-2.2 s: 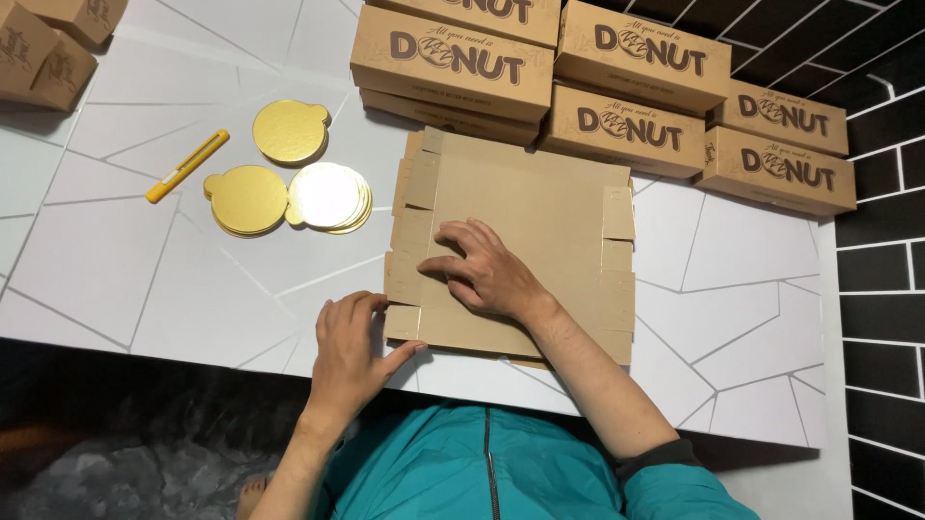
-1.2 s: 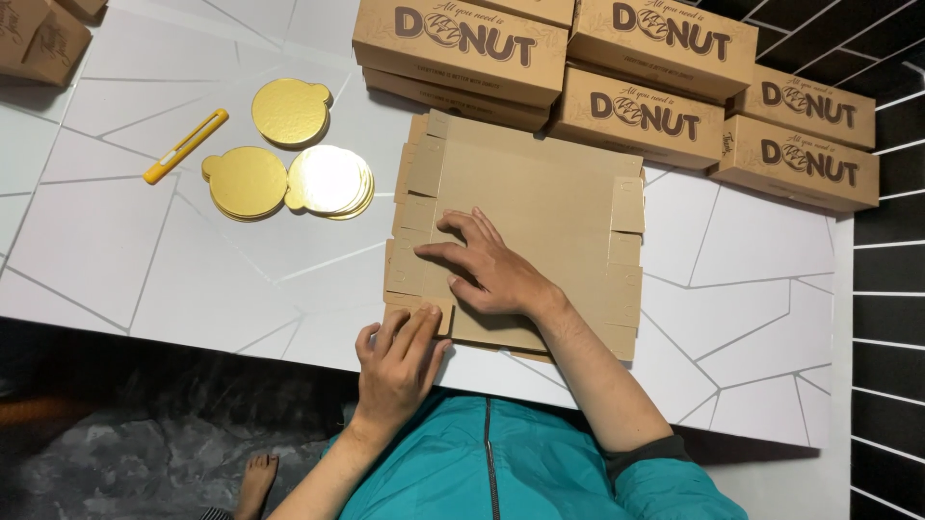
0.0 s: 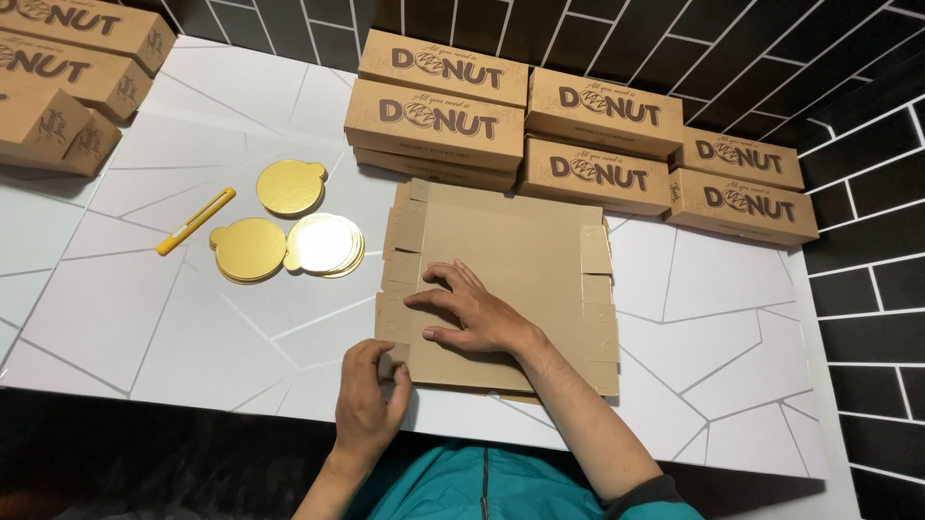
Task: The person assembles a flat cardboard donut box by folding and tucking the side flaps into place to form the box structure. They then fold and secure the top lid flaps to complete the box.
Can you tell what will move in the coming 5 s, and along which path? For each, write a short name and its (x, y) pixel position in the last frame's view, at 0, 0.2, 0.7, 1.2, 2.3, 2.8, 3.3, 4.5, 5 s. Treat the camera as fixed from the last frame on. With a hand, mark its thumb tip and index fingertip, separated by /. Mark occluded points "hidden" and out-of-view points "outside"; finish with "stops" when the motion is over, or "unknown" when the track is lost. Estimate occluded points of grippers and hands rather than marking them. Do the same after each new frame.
left hand: (398, 367)/(387, 345) (398, 372)/(398, 354) (466, 464)/(446, 462) (471, 476)/(501, 484) (438, 233)/(451, 238) (444, 248)/(447, 242) (486, 263)/(472, 243) (572, 213)/(582, 200) (583, 208)/(582, 207)
right hand: (424, 335)/(408, 302) (425, 335)/(410, 304) (428, 332)/(412, 305) (432, 332)/(414, 304) (431, 306)/(430, 282) (459, 271)/(455, 246) (589, 236)/(608, 217) (587, 240)/(592, 201) (609, 242)/(616, 222)

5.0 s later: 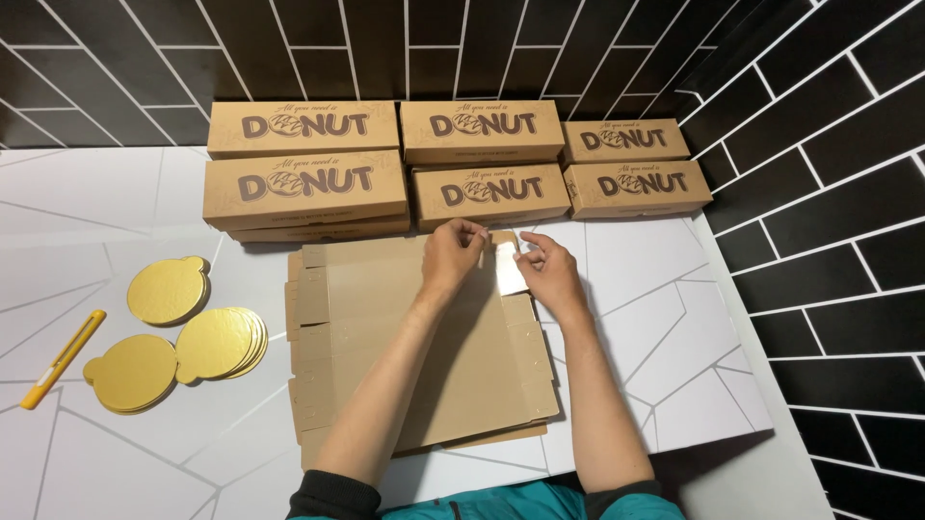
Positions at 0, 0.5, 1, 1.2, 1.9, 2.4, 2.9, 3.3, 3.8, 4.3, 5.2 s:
left hand: (482, 235)/(481, 233) (488, 254)/(487, 247) (496, 248)/(495, 250) (495, 249)/(494, 250) (492, 251)/(493, 255) (493, 254)/(494, 254) (493, 259)/(494, 250) (493, 248)/(492, 250) (492, 249)/(495, 252) (490, 254)/(494, 253) (499, 261)/(495, 252)
right hand: (517, 260)/(520, 238) (509, 254)/(506, 249) stops

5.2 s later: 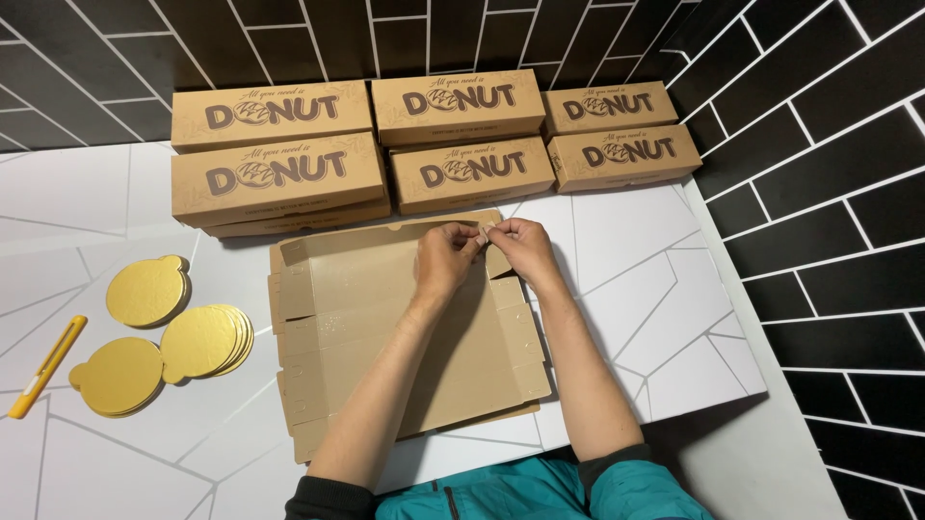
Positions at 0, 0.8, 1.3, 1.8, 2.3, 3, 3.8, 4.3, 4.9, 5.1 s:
left hand: (481, 242)/(477, 232) (479, 245)/(477, 230) (477, 244)/(478, 230) (472, 243)/(476, 232) (477, 243)/(477, 231) (478, 253)/(478, 246) (469, 318)/(468, 287) (345, 271)/(321, 237) (300, 279)/(281, 247) (293, 282)/(286, 254)
right hand: (488, 230)/(488, 233) (487, 229)/(487, 232) (487, 230)/(487, 233) (486, 231)/(485, 234) (487, 236)/(484, 233) (482, 248)/(477, 246) (505, 260)/(502, 248) (432, 279)/(425, 254) (312, 257)/(295, 234) (307, 258)/(298, 244)

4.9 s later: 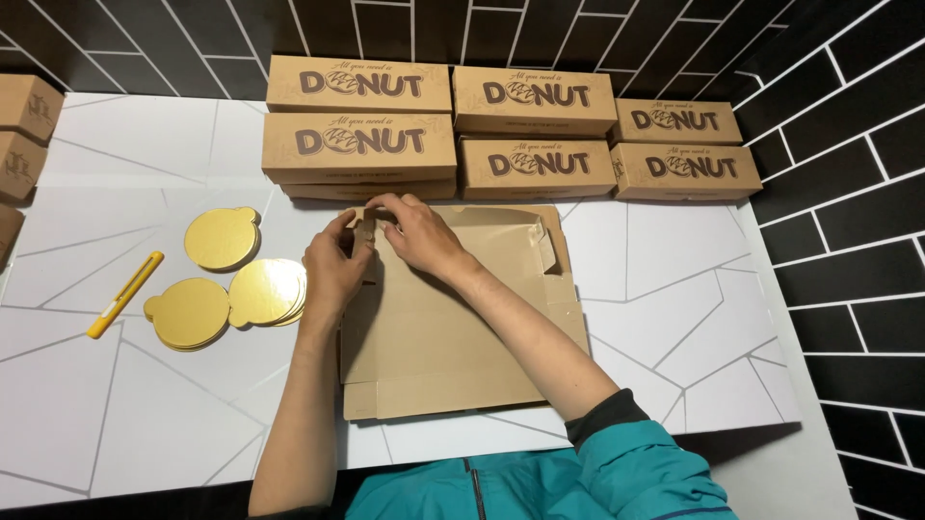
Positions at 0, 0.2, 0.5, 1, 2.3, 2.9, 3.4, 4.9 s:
left hand: (370, 246)/(355, 214) (368, 247)/(363, 220) (368, 241)/(370, 237) (359, 239)/(366, 248) (361, 235)/(368, 241) (367, 238)/(369, 240) (360, 237)/(363, 239) (519, 304)/(516, 289)
right hand: (386, 226)/(372, 202) (383, 226)/(375, 212) (372, 233)/(377, 227) (382, 244)/(384, 238) (382, 235)/(375, 228) (379, 247)/(376, 231) (379, 266)/(373, 253) (558, 292)/(541, 279)

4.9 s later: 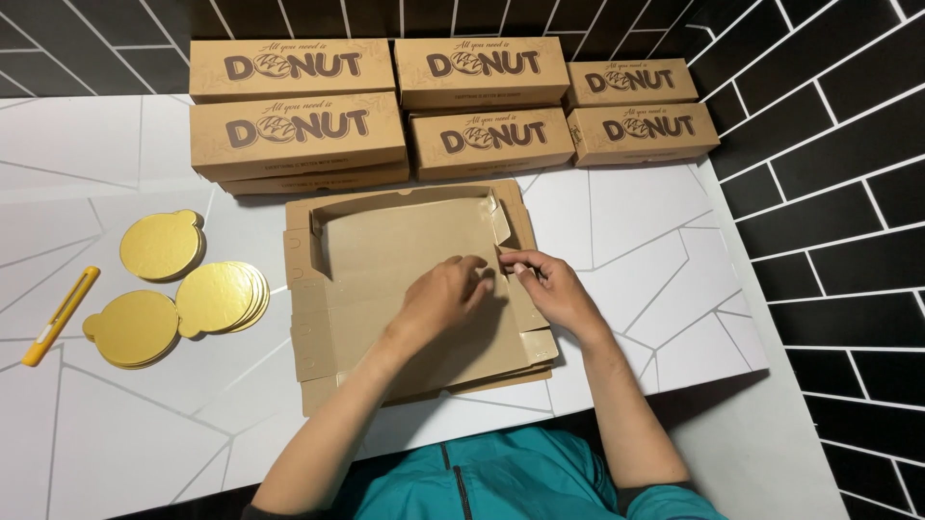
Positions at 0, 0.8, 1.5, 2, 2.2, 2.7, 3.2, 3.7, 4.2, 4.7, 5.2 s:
left hand: (480, 283)/(477, 268) (509, 248)/(492, 257) (528, 377)/(511, 302) (542, 384)/(509, 306) (546, 372)/(510, 306) (535, 347)/(507, 298) (526, 257)/(504, 262) (553, 375)/(518, 326) (556, 368)/(521, 330) (542, 353)/(528, 339) (532, 337)/(516, 337)
right hand: (518, 266)/(500, 255) (525, 283)/(518, 251) (551, 322)/(555, 267) (540, 302)/(534, 273) (538, 294)/(532, 277) (524, 271)/(520, 251) (525, 278)/(516, 249) (540, 304)/(538, 263) (539, 302)/(538, 265) (539, 303)/(538, 265) (543, 312)/(543, 273)

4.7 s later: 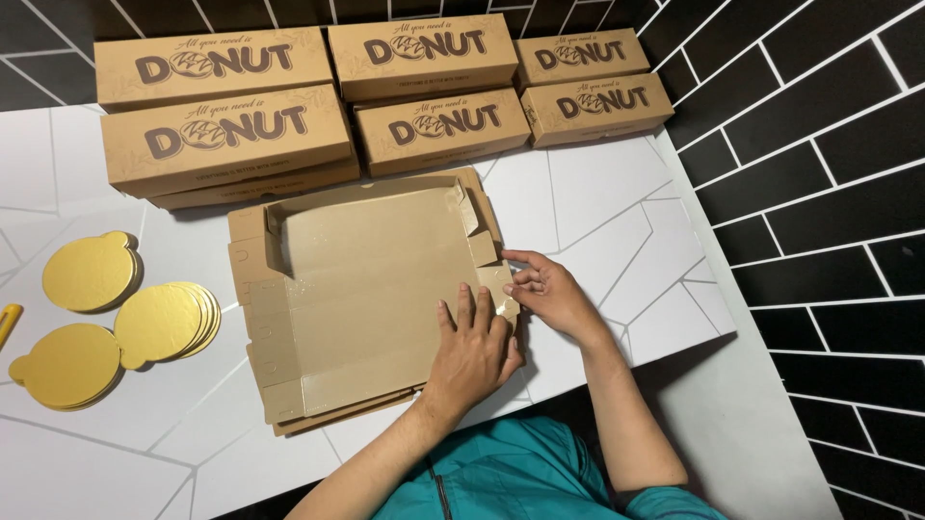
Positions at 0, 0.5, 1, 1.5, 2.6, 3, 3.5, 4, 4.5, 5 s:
left hand: (513, 343)/(498, 329) (501, 328)/(486, 328) (517, 334)/(485, 323) (495, 309)/(487, 315) (490, 299)/(480, 307) (488, 296)/(489, 304) (488, 300)/(486, 310) (491, 311)/(487, 310) (493, 315)/(487, 309) (497, 315)/(491, 306)
right hand: (506, 292)/(503, 252) (511, 300)/(508, 260) (503, 311)/(502, 281) (512, 305)/(507, 293) (501, 310)/(496, 308) (500, 303)/(494, 306) (502, 301)/(494, 307) (502, 302)/(494, 306) (500, 309)/(494, 306) (497, 311)/(496, 304)

